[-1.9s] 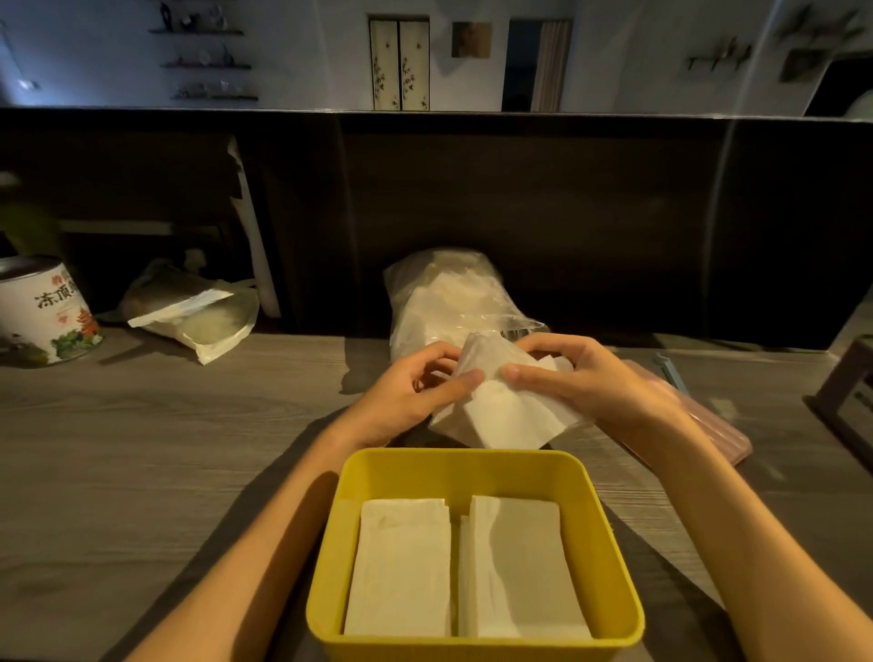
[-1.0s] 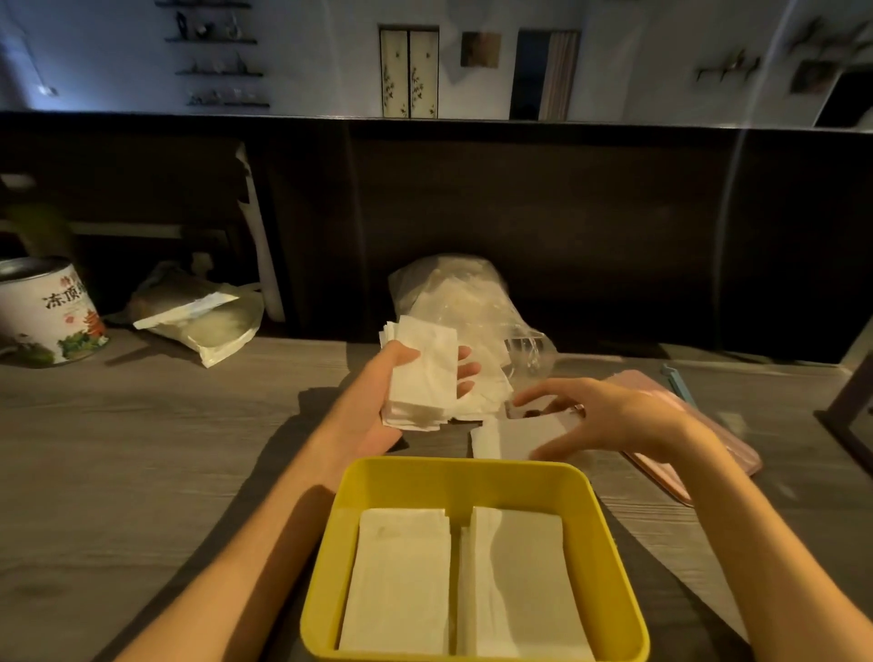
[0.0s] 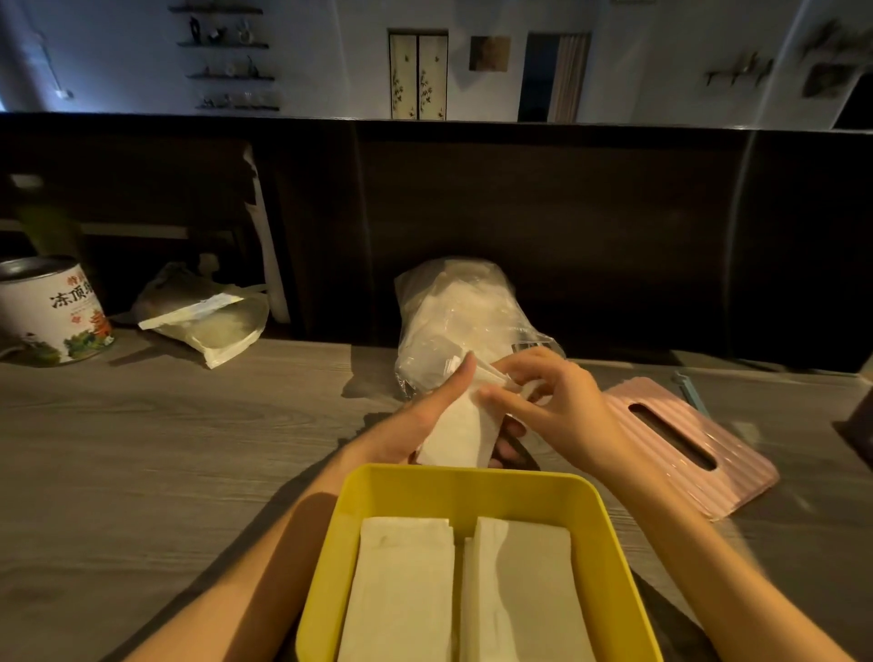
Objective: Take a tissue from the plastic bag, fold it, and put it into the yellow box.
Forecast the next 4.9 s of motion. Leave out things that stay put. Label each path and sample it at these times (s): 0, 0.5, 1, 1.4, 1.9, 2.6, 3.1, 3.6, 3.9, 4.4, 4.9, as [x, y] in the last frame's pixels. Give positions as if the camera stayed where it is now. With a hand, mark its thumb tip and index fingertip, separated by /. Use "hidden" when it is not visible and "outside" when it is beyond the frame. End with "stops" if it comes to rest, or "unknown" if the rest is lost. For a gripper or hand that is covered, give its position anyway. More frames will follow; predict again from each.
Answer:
stack of white tissues: [464, 420] [466, 405] [467, 407] [467, 408] [469, 380] [480, 450] [426, 548] [413, 563] [414, 572] [424, 589] [424, 589]
left hand: [475, 360]/[510, 404] [466, 398]/[455, 377] [444, 358]/[449, 365] [483, 392]/[473, 370] [465, 374]/[459, 340] [380, 389]/[377, 383] [365, 459]/[410, 470] [370, 460]/[414, 471] [374, 459]/[419, 468] [413, 395]/[432, 391] [457, 393]/[438, 353]
right hand: [482, 393]/[482, 367] [487, 411]/[493, 376] [465, 427]/[478, 355] [467, 424]/[476, 360] [501, 367]/[507, 316] [490, 428]/[481, 411] [435, 541]/[447, 541] [422, 574]/[467, 552] [440, 578]/[476, 566] [516, 390]/[514, 385] [460, 425]/[473, 383]

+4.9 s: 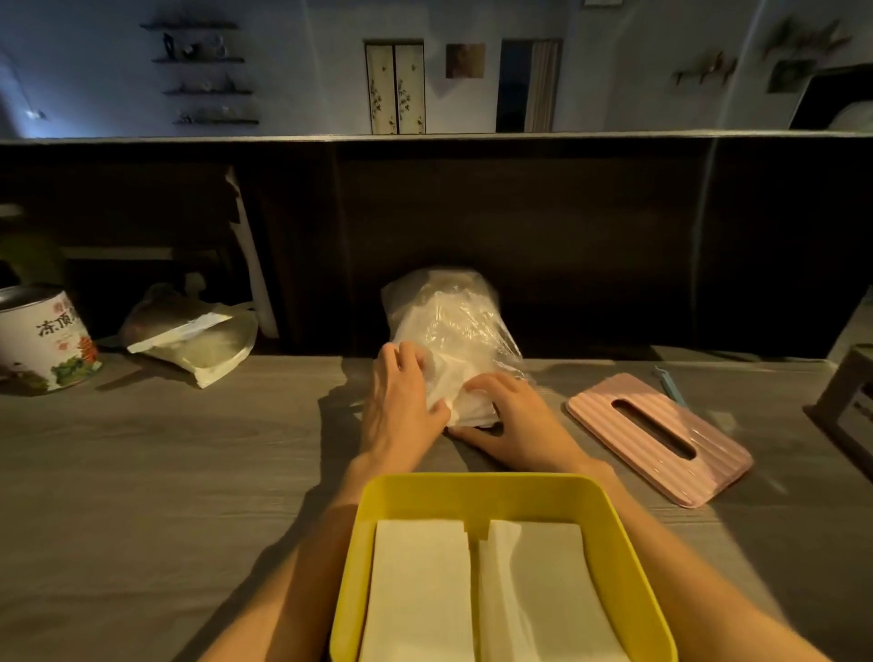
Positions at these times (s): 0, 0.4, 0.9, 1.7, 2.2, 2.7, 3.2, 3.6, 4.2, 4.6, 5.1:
stack of white tissues: [457, 397] [436, 375] [439, 355] [426, 384] [441, 394] [463, 418] [469, 411] [468, 409] [452, 422] [450, 395] [452, 412]
left hand: [445, 399]/[425, 362] [407, 360]/[391, 337] [381, 339]/[367, 336] [435, 368]/[443, 347] [429, 363]/[442, 364] [429, 346]/[472, 379] [496, 416]/[503, 423] [434, 352]/[475, 376] [488, 384]/[483, 383] [447, 403]/[439, 373] [432, 377]/[435, 377]
right hand: [450, 431]/[461, 389] [481, 394]/[474, 386] [519, 349]/[511, 347] [523, 352]/[541, 333] [542, 336]/[504, 325] [480, 375]/[480, 368] [511, 348]/[498, 351] [512, 340]/[485, 347] [464, 402]/[460, 364] [477, 415]/[477, 387] [462, 425]/[461, 365]

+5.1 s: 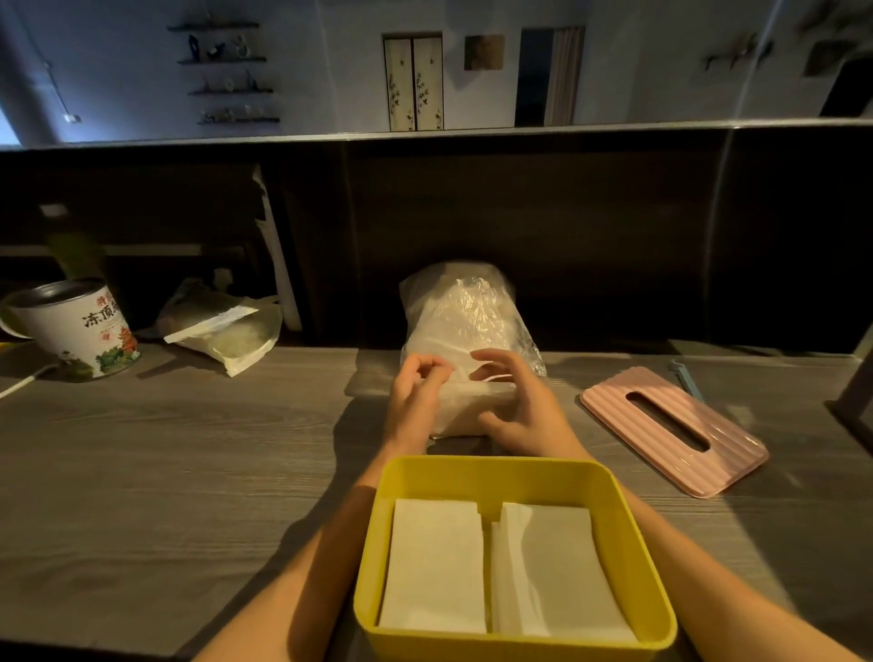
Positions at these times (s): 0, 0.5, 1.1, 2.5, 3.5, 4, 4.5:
stack of white tissues: [468, 401] [474, 401] [471, 401] [539, 480] [537, 537] [557, 549] [557, 549]
left hand: [448, 367]/[452, 368] [449, 359]/[449, 367] [468, 357]/[462, 374] [527, 490]/[491, 440] [509, 514]/[513, 501] [435, 386]/[445, 385] [448, 391]/[464, 339]
right hand: [477, 415]/[477, 357] [477, 407]/[488, 346] [482, 406]/[482, 342] [559, 420]/[558, 402] [531, 525]/[530, 504] [507, 417]/[503, 379] [484, 384]/[503, 324]

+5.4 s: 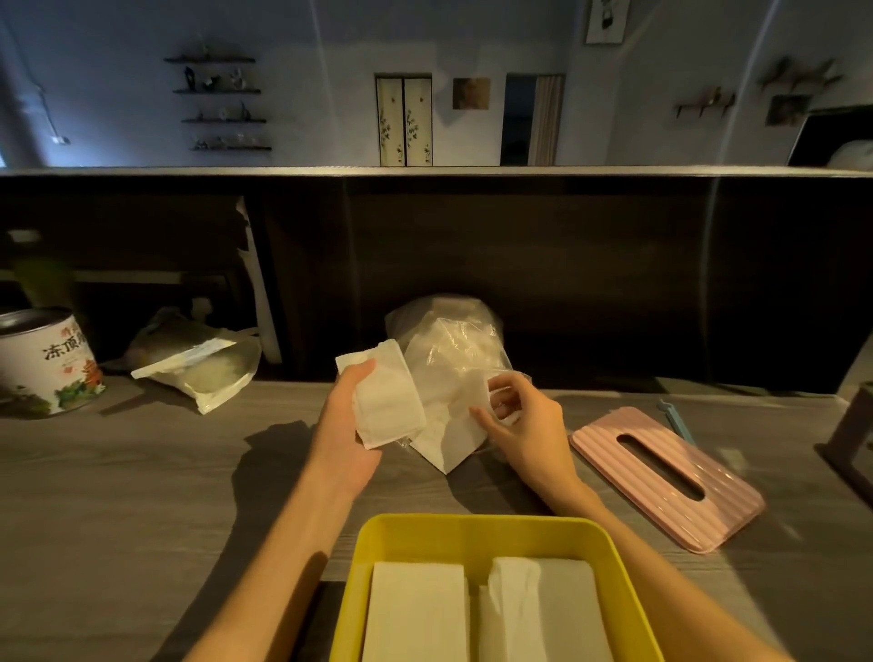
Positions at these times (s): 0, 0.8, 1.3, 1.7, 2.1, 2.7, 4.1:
stack of white tissues: [383, 394] [460, 425] [465, 446] [456, 446] [460, 456] [394, 420] [464, 435]
left hand: [375, 363]/[388, 356] [421, 384]/[445, 384] [443, 378]/[483, 405] [427, 382]/[468, 404] [443, 387]/[488, 426] [394, 367]/[417, 382] [468, 400]/[506, 435]
right hand: [472, 408]/[484, 389] [497, 383]/[481, 373] [480, 414]/[485, 378] [487, 407]/[487, 403] [479, 411]/[476, 410] [440, 401]/[461, 392] [471, 391]/[467, 381]

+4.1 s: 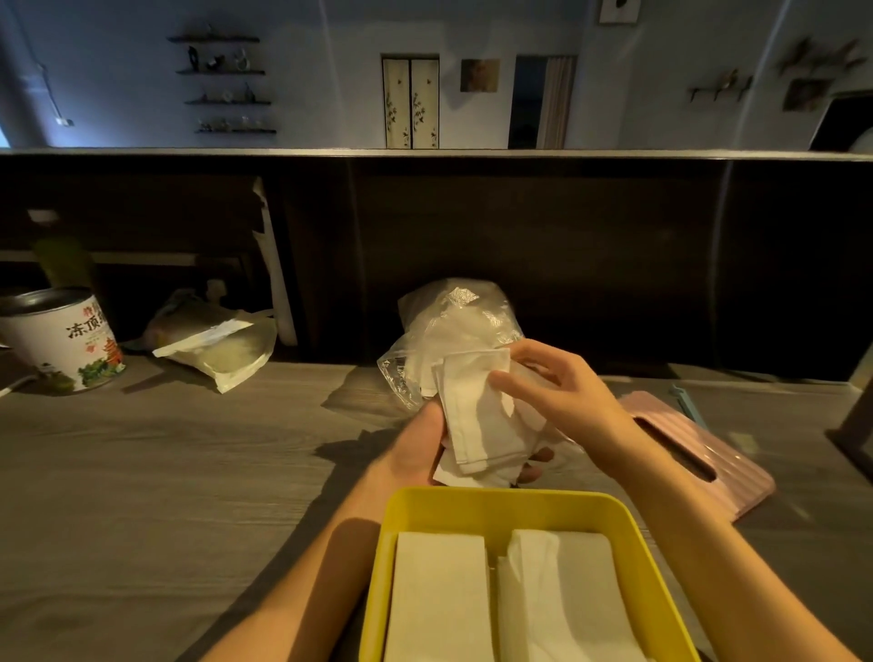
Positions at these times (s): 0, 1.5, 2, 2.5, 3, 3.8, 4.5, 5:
stack of white tissues: [482, 415] [481, 410] [453, 383] [464, 392] [445, 390] [471, 417] [473, 414] [475, 428]
left hand: [486, 380]/[521, 416] [490, 407]/[504, 408] [445, 346]/[452, 347] [477, 379]/[457, 341] [463, 380]/[456, 356] [453, 347]/[499, 374] [446, 355]/[495, 382] [453, 356]/[503, 385]
right hand: [490, 372]/[485, 362] [578, 318]/[560, 323] [563, 324]/[534, 334] [544, 340]/[521, 337] [506, 369]/[504, 365] [509, 372]/[502, 367] [512, 366]/[512, 358] [493, 394]/[490, 391]

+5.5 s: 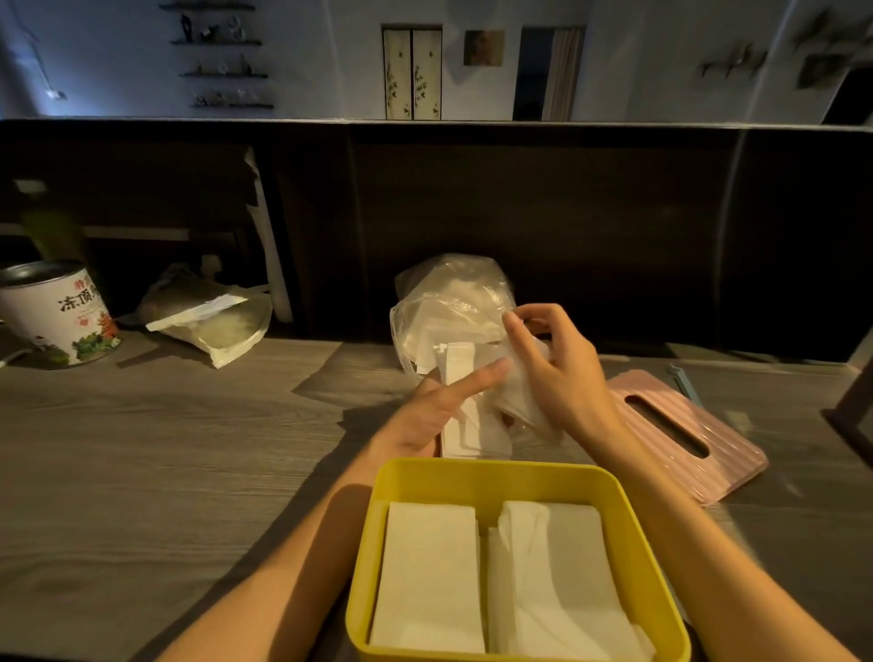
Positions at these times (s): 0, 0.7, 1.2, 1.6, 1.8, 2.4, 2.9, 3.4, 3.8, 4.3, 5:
stack of white tissues: [476, 401] [469, 392] [464, 409] [479, 393] [485, 403] [490, 405] [486, 408] [477, 390] [477, 363] [452, 535] [440, 539]
left hand: [506, 374]/[502, 369] [442, 330]/[482, 363] [488, 356]/[511, 385] [482, 398]/[468, 360] [491, 392]/[480, 370] [475, 350]/[476, 367] [483, 424]/[482, 380] [474, 397]/[469, 367] [468, 360]/[455, 332] [429, 505]/[413, 453] [420, 598]/[445, 498]
right hand: [507, 318]/[512, 310] [488, 365]/[487, 355] [476, 393]/[470, 350] [505, 405]/[503, 376] [499, 415]/[508, 366] [490, 413]/[496, 358] [503, 424]/[496, 355] [504, 380]/[490, 326] [481, 317]/[469, 332] [445, 506]/[459, 505] [438, 553]/[478, 540]

